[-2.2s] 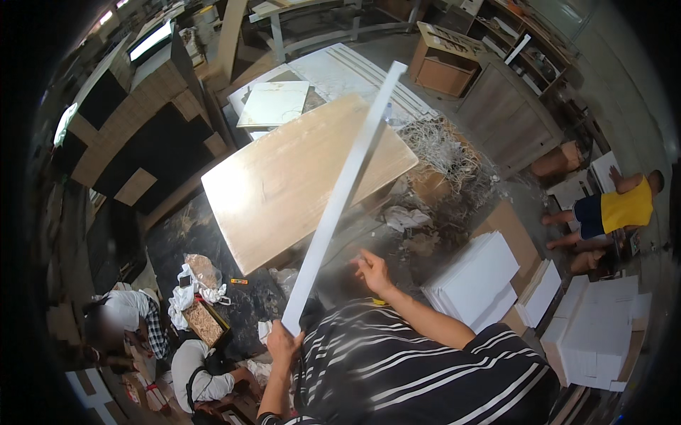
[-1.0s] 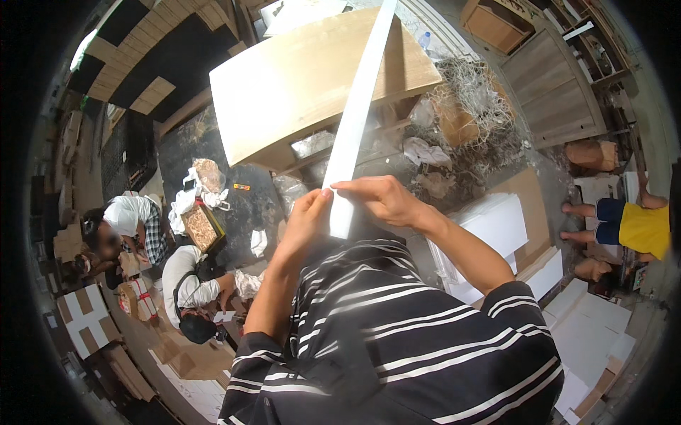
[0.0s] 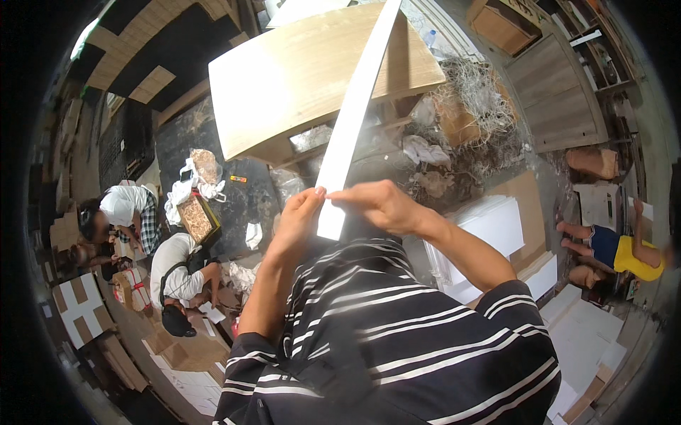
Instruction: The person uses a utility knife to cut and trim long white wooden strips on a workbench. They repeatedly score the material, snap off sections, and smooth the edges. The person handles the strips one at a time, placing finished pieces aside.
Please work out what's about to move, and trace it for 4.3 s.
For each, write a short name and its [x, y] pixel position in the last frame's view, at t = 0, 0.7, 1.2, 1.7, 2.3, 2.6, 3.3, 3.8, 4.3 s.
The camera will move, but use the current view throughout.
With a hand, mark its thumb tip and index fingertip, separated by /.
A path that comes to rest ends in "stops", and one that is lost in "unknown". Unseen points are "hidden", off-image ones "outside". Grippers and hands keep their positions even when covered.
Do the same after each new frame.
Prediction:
long white wooden strip: [360, 90] [359, 93] [357, 100] [361, 102] [360, 99] [351, 94] [349, 95] [345, 96] [328, 93]
yellow and black utility knife: hidden [395, 200] [401, 210] [406, 220] [374, 261] [366, 260] [349, 258] [337, 257] [303, 197]
left hand: [321, 189]/[331, 202] [318, 190]/[323, 206] [318, 192]/[329, 206] [321, 188]/[328, 209] [315, 176]/[323, 194] [296, 178]/[309, 193] [292, 179]/[303, 196] [286, 183]/[293, 200] [259, 218]/[268, 227]
right hand: [368, 203]/[332, 191] [360, 223]/[324, 220] [354, 195]/[332, 173] [367, 224]/[334, 210] [337, 250]/[312, 233] [340, 188]/[321, 162] [324, 219]/[301, 202] [327, 222]/[320, 208] [279, 169]/[281, 168]

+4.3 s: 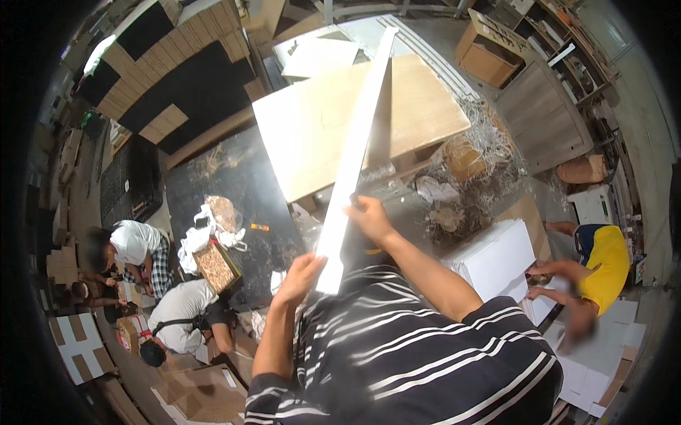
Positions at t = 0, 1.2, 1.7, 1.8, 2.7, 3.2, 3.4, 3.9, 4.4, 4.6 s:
long white wooden strip: [358, 140] [318, 239] [341, 343] [360, 352] [358, 343] [363, 350] stops
long white wooden strip: hidden [367, 388] [367, 388] [367, 388] [367, 388] [367, 388] [367, 386] [360, 388] [351, 399] [343, 398]
yellow and black utility knife: [367, 234] [361, 211] [358, 295] [364, 307] [350, 359] [362, 358] [366, 350] [365, 348] [361, 361] [367, 361]
left hand: [323, 257]/[329, 266] [381, 327]/[371, 329] [451, 340]/[449, 345] [456, 335]/[455, 341] [430, 324]/[429, 327] [420, 356]/[423, 365] [419, 358]/[423, 367] [427, 356]/[427, 363] [434, 359]/[435, 368] [435, 359]/[437, 363]
right hand: [343, 208]/[342, 208] [332, 219]/[319, 211] [348, 319]/[335, 316] [358, 330]/[345, 329] [359, 358]/[358, 360] [370, 357]/[370, 357] [374, 353]/[373, 351] [376, 357]/[375, 353] [369, 379]/[366, 375] [367, 378]/[365, 375]

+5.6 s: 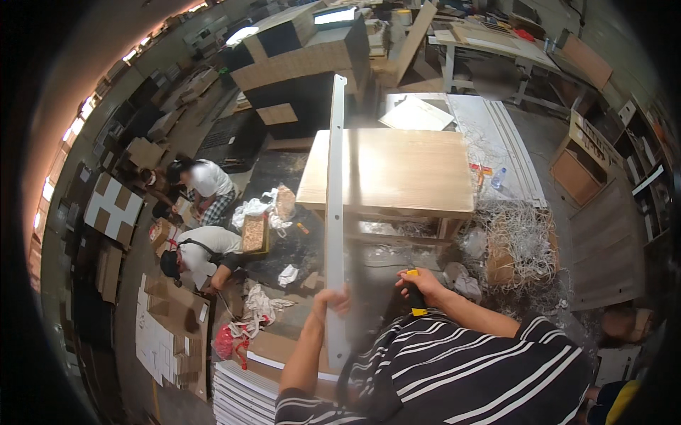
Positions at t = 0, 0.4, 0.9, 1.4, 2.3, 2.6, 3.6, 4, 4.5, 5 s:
long white wooden strip: [335, 207] [354, 197] [345, 196] [370, 205] [394, 191] [395, 194] [393, 201] stops
yellow and black utility knife: [415, 291] [456, 273] [442, 282] [449, 293] [453, 271] [457, 272] [474, 276] stops
left hand: [336, 297]/[344, 289] [366, 253]/[373, 246] [372, 219]/[369, 228] [402, 220]/[404, 229] [435, 230]/[456, 214] [434, 229]/[456, 218] [437, 241]/[458, 230] [437, 241]/[457, 231] [432, 240]/[452, 231] [432, 238]/[452, 229]
right hand: [401, 275]/[398, 275] [450, 256]/[443, 256] [434, 267]/[431, 264] [436, 282]/[441, 286] [476, 261]/[467, 262] [477, 262]/[467, 265] [471, 272]/[481, 273] [468, 274]/[478, 271] stops

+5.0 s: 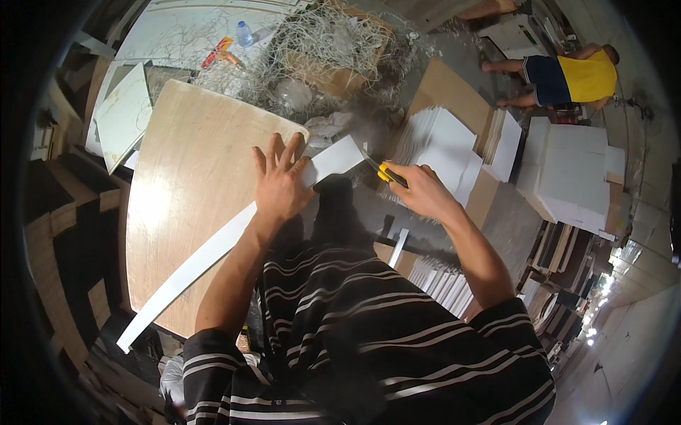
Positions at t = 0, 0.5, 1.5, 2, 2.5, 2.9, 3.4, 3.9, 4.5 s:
long white wooden strip: [234, 229] [228, 229] [227, 225] [221, 222] [222, 234] [229, 260] [219, 206] [238, 225] [235, 265]
yellow and black utility knife: [390, 175] [384, 174] [375, 172] [358, 173] [353, 177] [412, 211] [429, 228] [396, 245] [382, 276]
left hand: [306, 191]/[305, 158] [298, 186]/[300, 157] [293, 179]/[295, 155] [290, 180]/[291, 147] [302, 179]/[304, 157] [357, 225]/[371, 206] [374, 237]/[382, 227] [334, 257]/[323, 253] [348, 302]/[344, 292]
right hand: [396, 186]/[387, 164] [388, 184]/[382, 163] [378, 185]/[373, 168] [358, 180]/[358, 166] [353, 153]/[349, 155] [410, 202]/[409, 196] [420, 224]/[425, 213] [385, 249]/[387, 236] [381, 274]/[370, 267]

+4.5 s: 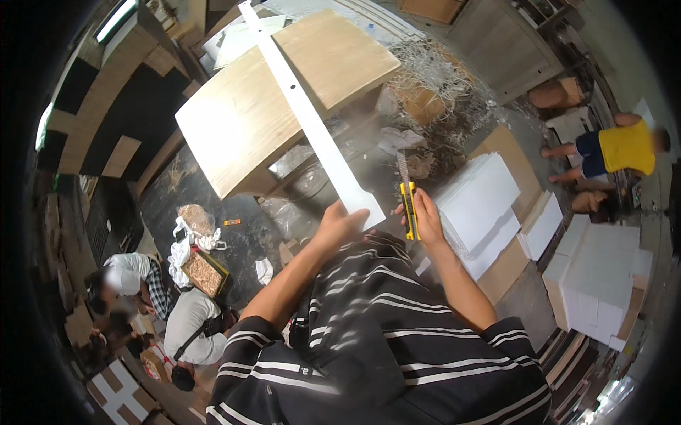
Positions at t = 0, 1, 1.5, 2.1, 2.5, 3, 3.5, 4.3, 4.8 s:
long white wooden strip: [301, 104] [304, 108] [300, 106] [296, 109] [290, 110] [285, 111] [284, 112] [280, 114] [274, 116]
yellow and black utility knife: [409, 204] [422, 250] [416, 245] [392, 220] [381, 217] [377, 207] [351, 191] [351, 201] [337, 193]
left hand: [365, 209]/[365, 207] [371, 220]/[372, 216] [368, 226]/[371, 220] [359, 230]/[361, 224] [352, 233]/[355, 228] [346, 230]/[347, 225] [345, 233]/[346, 229] [336, 228]/[338, 226] [326, 229]/[327, 228]
right hand: [410, 196]/[401, 191] [417, 255]/[423, 238] [413, 251]/[417, 235] [392, 227]/[391, 210] [384, 225]/[381, 207] [380, 214]/[374, 199] [354, 197]/[347, 183] [352, 209]/[347, 193] [336, 200]/[335, 184]

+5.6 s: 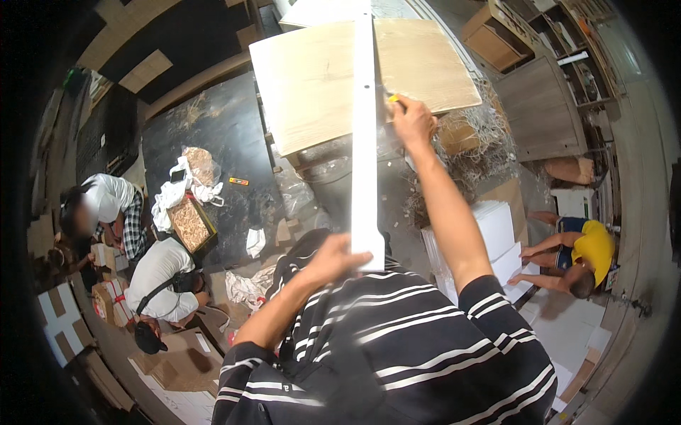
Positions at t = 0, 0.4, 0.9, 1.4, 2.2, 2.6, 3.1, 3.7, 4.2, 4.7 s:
long white wooden strip: [365, 106] [338, 93] [337, 84] [345, 80] [345, 79] [345, 80] [345, 78] [341, 81] [338, 98] [339, 127]
yellow and black utility knife: [398, 104] [472, 111] [425, 177] [366, 145] [365, 120] [366, 112] [364, 116] [366, 79] [377, 64] [402, 71]
left hand: [367, 251]/[368, 246] [321, 226]/[317, 225] [330, 196]/[317, 167] [343, 184]/[318, 160] [343, 187]/[318, 162] [341, 190]/[320, 165] [342, 185]/[315, 157] [333, 191]/[313, 158] [296, 239]/[282, 202] [255, 297]/[245, 265]
right hand: [392, 110]/[395, 104] [461, 111]/[469, 106] [425, 179]/[425, 167] [357, 149]/[354, 137] [355, 125]/[353, 113] [357, 114]/[355, 103] [357, 116]/[356, 105] [357, 79]/[355, 70] [368, 62]/[369, 56] [395, 69]/[397, 62]

